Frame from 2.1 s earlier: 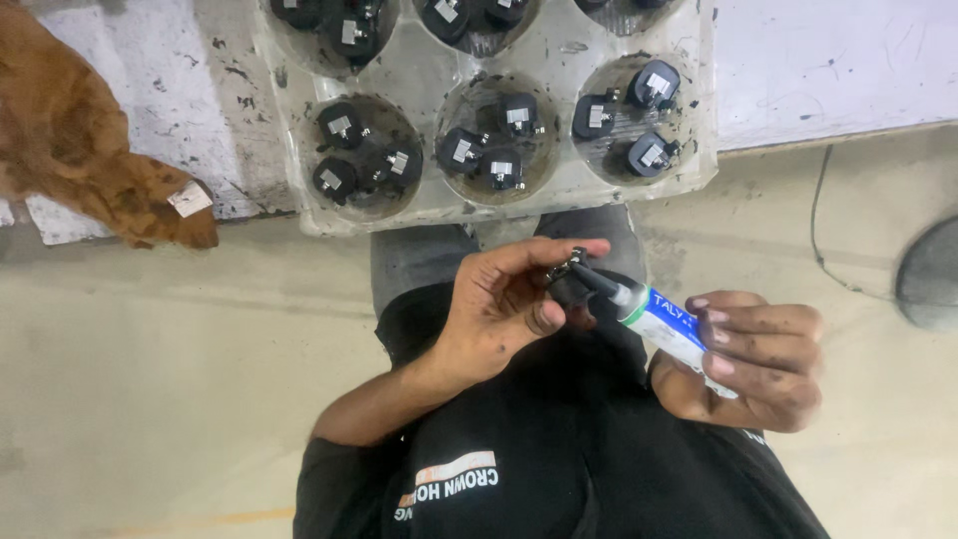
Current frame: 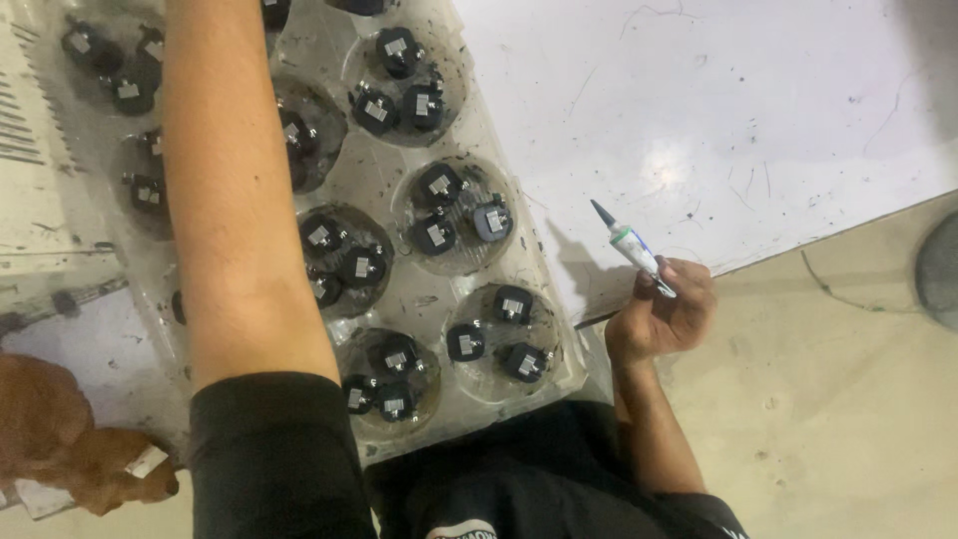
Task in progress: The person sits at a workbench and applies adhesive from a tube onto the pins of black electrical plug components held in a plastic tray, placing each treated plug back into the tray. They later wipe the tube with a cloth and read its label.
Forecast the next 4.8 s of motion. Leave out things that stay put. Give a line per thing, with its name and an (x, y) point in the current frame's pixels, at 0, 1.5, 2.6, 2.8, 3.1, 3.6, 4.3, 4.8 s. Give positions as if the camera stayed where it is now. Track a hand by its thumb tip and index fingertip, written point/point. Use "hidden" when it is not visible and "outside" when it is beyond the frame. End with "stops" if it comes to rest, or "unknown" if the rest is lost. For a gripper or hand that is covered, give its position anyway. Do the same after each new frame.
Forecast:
glue tube with black nozzle: (632, 247) (636, 251) outside outside outside outside outside outside
right hand: (646, 270)/(667, 275) (649, 266)/(668, 268) outside outside outside outside outside outside

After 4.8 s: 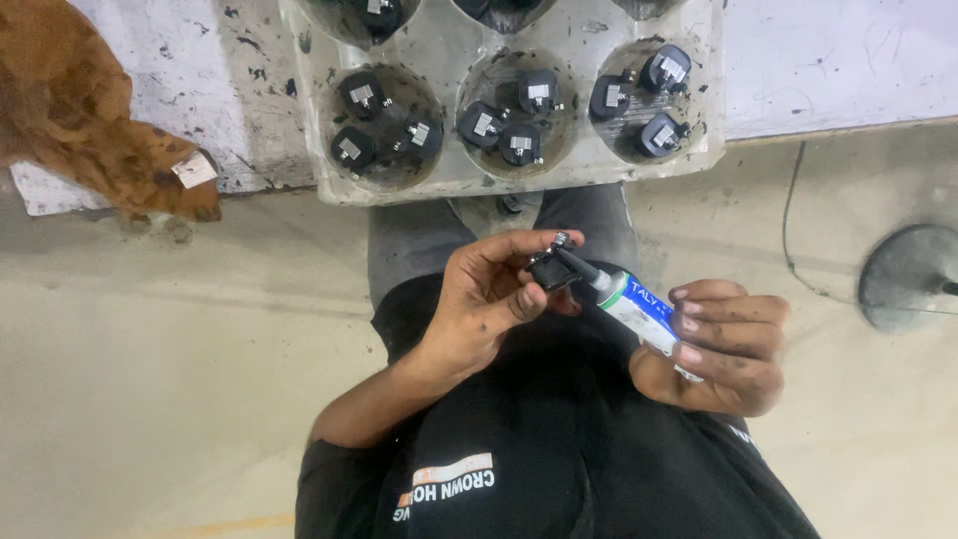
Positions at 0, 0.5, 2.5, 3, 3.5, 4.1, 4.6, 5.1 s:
glue tube with black nozzle: (639, 310) (636, 303) (788, 43) (791, 45) (812, 48) (802, 189) (625, 324) (601, 339)
black plug component: hidden hidden hidden hidden outside (554, 264) (525, 303) (496, 305)
left hand: (539, 292)/(553, 240) (524, 276)/(556, 238) unknown
right hand: (662, 337)/(687, 346) (653, 330)/(684, 336) (796, 69)/(815, 66) (795, 72)/(816, 69) (811, 73)/(841, 72) (800, 221)/(843, 219) (659, 328)/(679, 347) (640, 405)/(650, 365)

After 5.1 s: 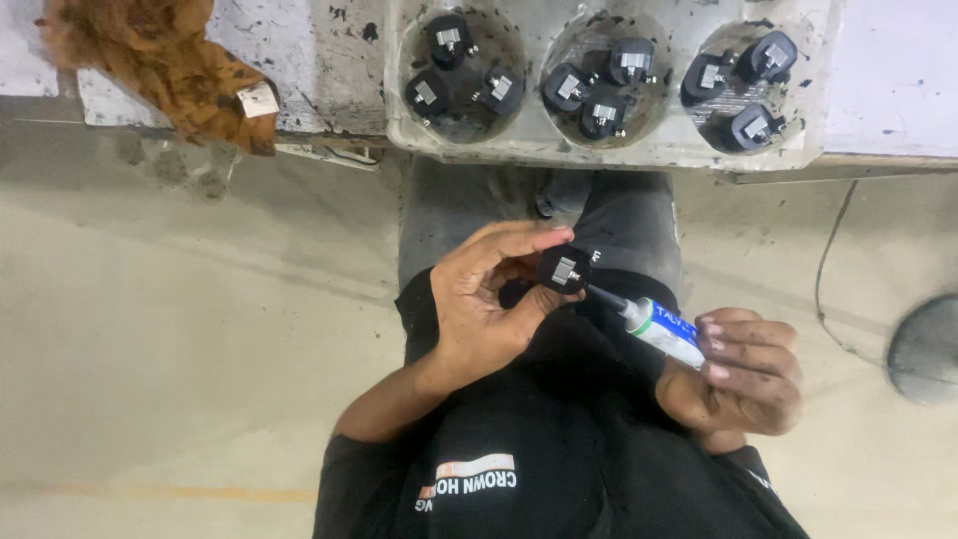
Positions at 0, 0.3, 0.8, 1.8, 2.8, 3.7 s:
glue tube with black nozzle: (663, 329) (662, 329) (660, 329) (682, 322) (665, 309) (877, 119)
black plug component: (564, 269) (571, 268) (575, 263) (591, 274) (584, 269) hidden
left hand: (574, 286)/(564, 235) (580, 286)/(574, 231) (580, 285)/(580, 227) (586, 299)/(592, 241) (569, 288)/(591, 248) unknown
right hand: (703, 404)/(715, 365) (689, 370)/(710, 363) (689, 348)/(702, 367) (706, 332)/(732, 357) (698, 348)/(713, 339) (873, 147)/(909, 161)

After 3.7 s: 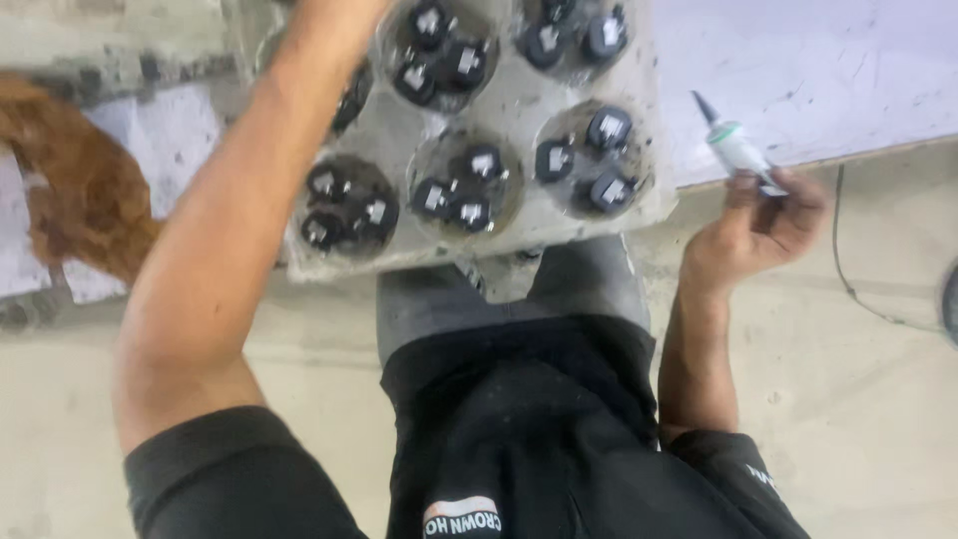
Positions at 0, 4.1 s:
glue tube with black nozzle: (738, 151) (709, 119)
right hand: (744, 177)/(778, 184) (720, 139)/(741, 140)

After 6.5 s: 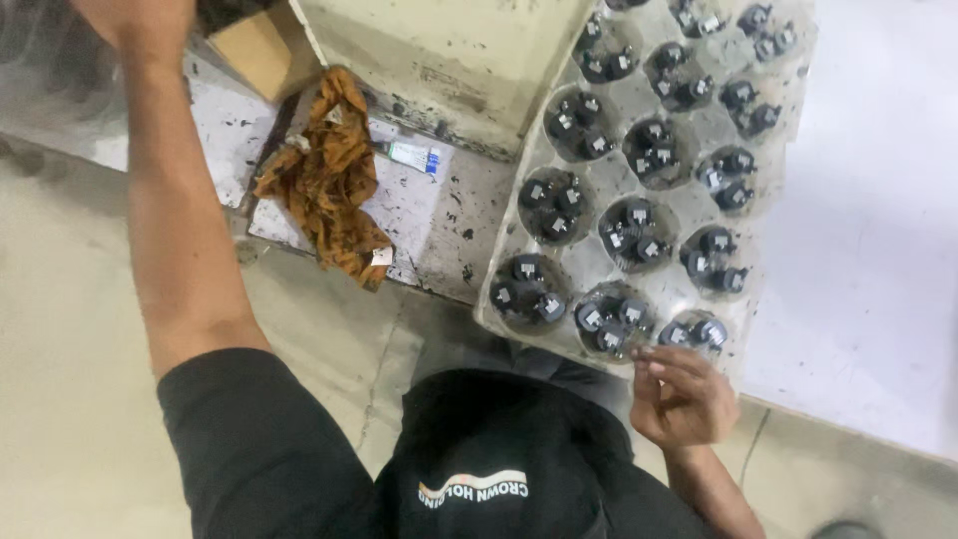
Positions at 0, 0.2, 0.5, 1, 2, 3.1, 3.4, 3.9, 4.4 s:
blue and white glue tube: hidden hidden hidden hidden hidden (157, 100) (153, 105) (202, 113) (217, 98)
right hand: (643, 358)/(658, 365) (689, 323)/(711, 327) (806, 324)/(844, 324) (539, 193)/(561, 182) (140, 54)/(137, 15) (195, 96)/(197, 110) (194, 100)/(206, 110) (213, 103)/(226, 105) (225, 80)/(240, 85)

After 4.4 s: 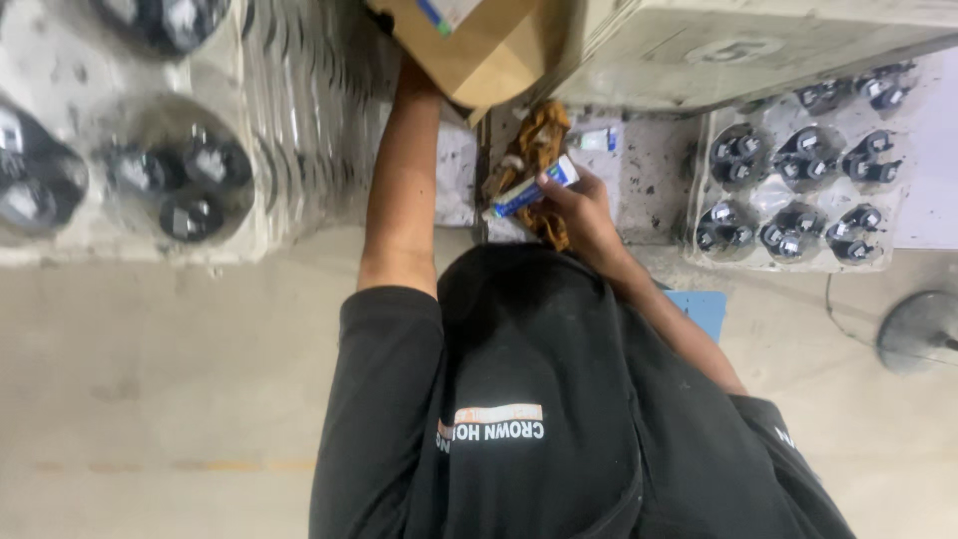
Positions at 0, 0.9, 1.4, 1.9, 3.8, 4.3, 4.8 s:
blue and white glue tube: (534, 187) (482, 143) (439, 163) (457, 198) (419, 165) stops
brown cardboard box: (479, 45) (467, 19) (472, 25) (476, 47) hidden (460, 57) (469, 73)
small clear plastic bag: hidden hidden hidden hidden hidden (410, 60) (428, 167)
left hand: (456, 19)/outside (411, 7)/outside (419, 173)/(408, 159) (445, 200)/(438, 183) (439, 211)/(420, 192) (429, 199)/(400, 175) (437, 201)/(412, 185)
right hand: (544, 176)/(540, 170) (494, 124)/(492, 124) (486, 105)/(482, 100) (477, 218)/(472, 205) unknown

